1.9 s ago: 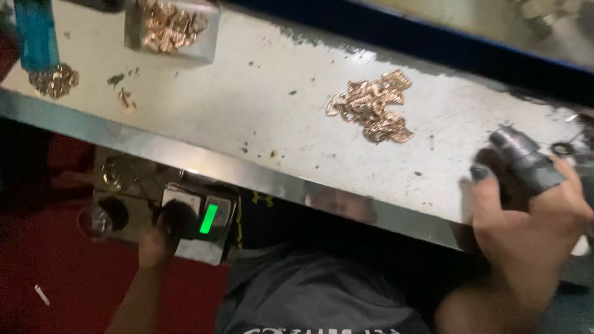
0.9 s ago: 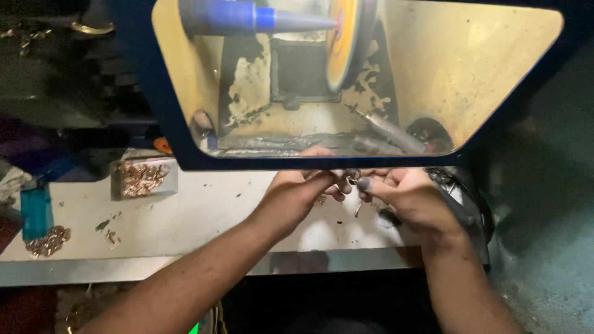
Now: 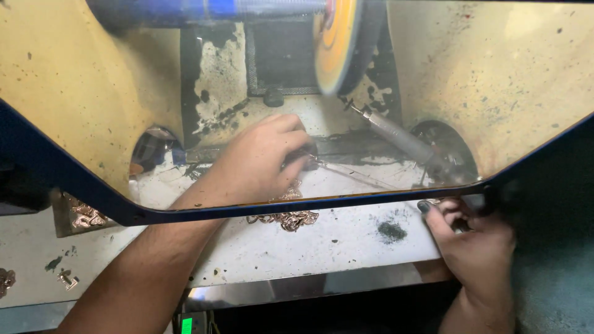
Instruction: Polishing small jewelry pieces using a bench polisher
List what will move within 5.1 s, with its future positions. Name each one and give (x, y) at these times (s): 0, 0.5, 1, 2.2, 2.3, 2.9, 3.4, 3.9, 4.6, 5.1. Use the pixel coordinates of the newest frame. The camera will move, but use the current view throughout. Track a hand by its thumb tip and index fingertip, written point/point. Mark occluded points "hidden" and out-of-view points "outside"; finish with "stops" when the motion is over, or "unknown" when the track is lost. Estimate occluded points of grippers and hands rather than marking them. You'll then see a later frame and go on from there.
thin metal jewelry chain: (357, 176) (334, 169) (334, 186) (319, 97) (319, 94) (324, 96) (334, 120) (326, 123) (321, 123) (326, 125)
left hand: (304, 159)/(309, 154) (323, 167)/(328, 160) (328, 179)/(336, 174) (316, 84)/(324, 85) (313, 82)/(320, 83) (315, 84)/(325, 85) (313, 114)/(324, 112) (304, 104)/(321, 101) (313, 116)/(322, 102) (310, 120)/(323, 106)
right hand: (437, 205)/(440, 212) (357, 175)/(357, 137) (344, 203)/(336, 181) (333, 104)/(340, 123) (333, 104)/(342, 123) (336, 101)/(340, 119) (335, 139)/(337, 133) (341, 138)/(333, 134) (314, 134)/(310, 151) (322, 135)/(315, 147)

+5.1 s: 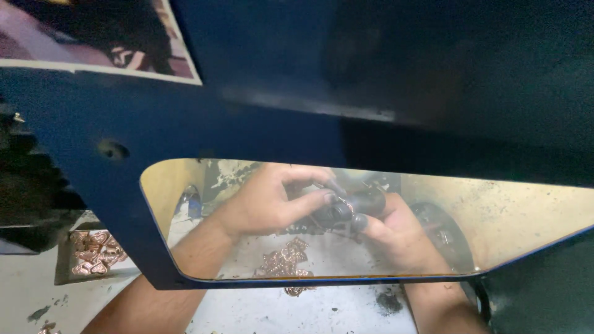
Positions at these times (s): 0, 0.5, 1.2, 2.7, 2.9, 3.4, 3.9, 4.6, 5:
thin metal jewelry chain: (346, 203) (338, 177) (344, 200) (336, 190) (334, 188) (328, 183) (328, 183) (369, 214) (360, 221)
left hand: (332, 197)/(344, 186) (332, 170)/(339, 156) (335, 196)/(344, 178) (346, 194)/(346, 181) (354, 189)/(347, 184) (343, 180)/(341, 180) (343, 181)/(341, 177) (355, 221)/(355, 206) (354, 219)/(354, 212)
right hand: (343, 213)/(334, 221) (343, 177)/(344, 198) (348, 200)/(337, 223) (357, 194)/(358, 202) (368, 186)/(368, 199) (364, 184)/(359, 190) (359, 183)/(355, 174) (380, 221)/(383, 199) (373, 223)/(368, 218)

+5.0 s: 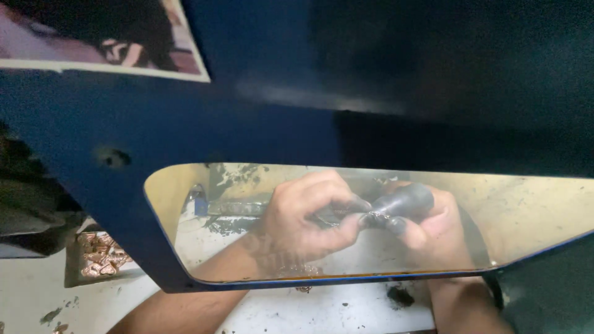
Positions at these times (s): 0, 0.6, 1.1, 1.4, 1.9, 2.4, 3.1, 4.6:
thin metal jewelry chain: (370, 217) (337, 172) (335, 165) (364, 218) (362, 225) (358, 178) (352, 171) (377, 306)
left hand: (365, 216)/(365, 209) (344, 169)/(332, 172) (337, 174)/(337, 172) (353, 216)/(359, 209) (351, 216)/(361, 212) (358, 179)/(367, 182) (353, 169)/(354, 166) (377, 294)/(375, 294)
right hand: (383, 218)/(378, 213) (359, 181)/(378, 206) (359, 179)/(373, 209) (372, 228)/(372, 224) (363, 237)/(364, 234) (375, 192)/(360, 177) (362, 179)/(364, 179) (371, 319)/(392, 320)

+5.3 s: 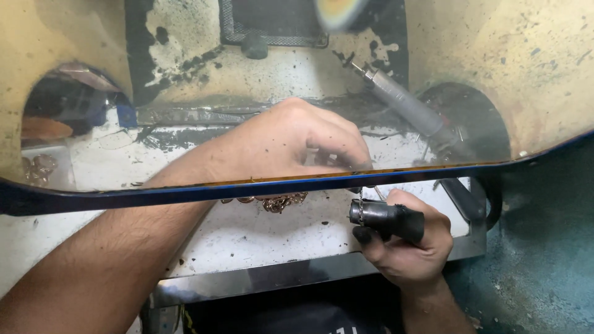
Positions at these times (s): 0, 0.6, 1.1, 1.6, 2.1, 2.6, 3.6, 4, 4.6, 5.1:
thin metal jewelry chain: (361, 206) (362, 204) (361, 203) (365, 195) (354, 122) (350, 46) (317, 53) (315, 54) (351, 86) (349, 85)
left hand: (365, 180)/(364, 183) (356, 175)/(359, 179) (356, 176)/(357, 180) (351, 178)/(360, 181) (351, 125)/(360, 107) (334, 57)/(329, 47) (326, 47)/(325, 40) (332, 51)/(329, 43) (344, 83)/(348, 69) (344, 75)/(344, 63)
right hand: (356, 225)/(390, 237) (360, 228)/(386, 229) (360, 229)/(378, 220) (372, 213)/(383, 203) (376, 103)/(369, 118) (366, 62)/(359, 81) (352, 40)/(375, 73) (357, 52)/(366, 70) (366, 101)/(357, 94) (367, 96)/(349, 91)

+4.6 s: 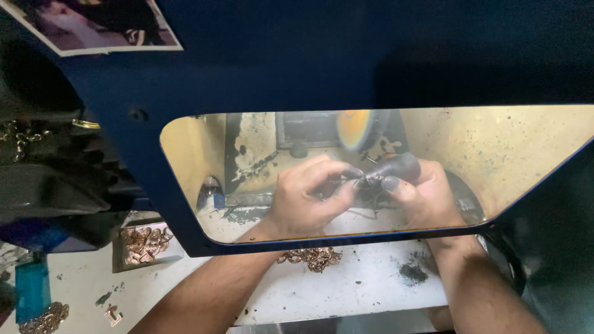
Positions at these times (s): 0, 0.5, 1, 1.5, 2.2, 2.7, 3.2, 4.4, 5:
thin metal jewelry chain: (364, 180) (362, 180) (354, 172) (362, 162) (344, 166) (368, 182) (364, 185) (353, 177) (346, 156)
left hand: (358, 180)/(359, 173) (357, 176)/(356, 171) (345, 172)/(345, 169) (352, 165)/(348, 163) (349, 156)/(346, 159) (360, 188)/(357, 184) (355, 186)/(357, 188) (345, 169)/(352, 167) (344, 150)/(346, 142)
right hand: (375, 187)/(370, 182) (374, 185)/(364, 181) (357, 180)/(361, 171) (358, 165)/(359, 173) (367, 154)/(372, 173) (371, 192)/(380, 187) (369, 190)/(373, 190) (357, 189)/(352, 183) (350, 155)/(347, 152)

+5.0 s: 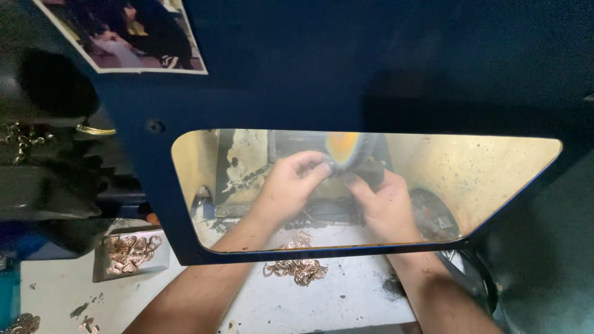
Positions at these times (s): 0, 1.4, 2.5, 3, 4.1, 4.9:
thin metal jewelry chain: (334, 171) (336, 189) (339, 175) (335, 170) (330, 181) (333, 174)
left hand: (333, 164)/(335, 158) (327, 178)/(332, 183) (323, 169)/(335, 161) (318, 168)/(330, 165) (315, 167)/(326, 159) (323, 172)/(331, 165)
right hand: (338, 169)/(335, 167) (339, 206)/(334, 199) (341, 184)/(348, 202) (340, 180)/(355, 202) (323, 192)/(329, 214) (348, 173)/(343, 178)

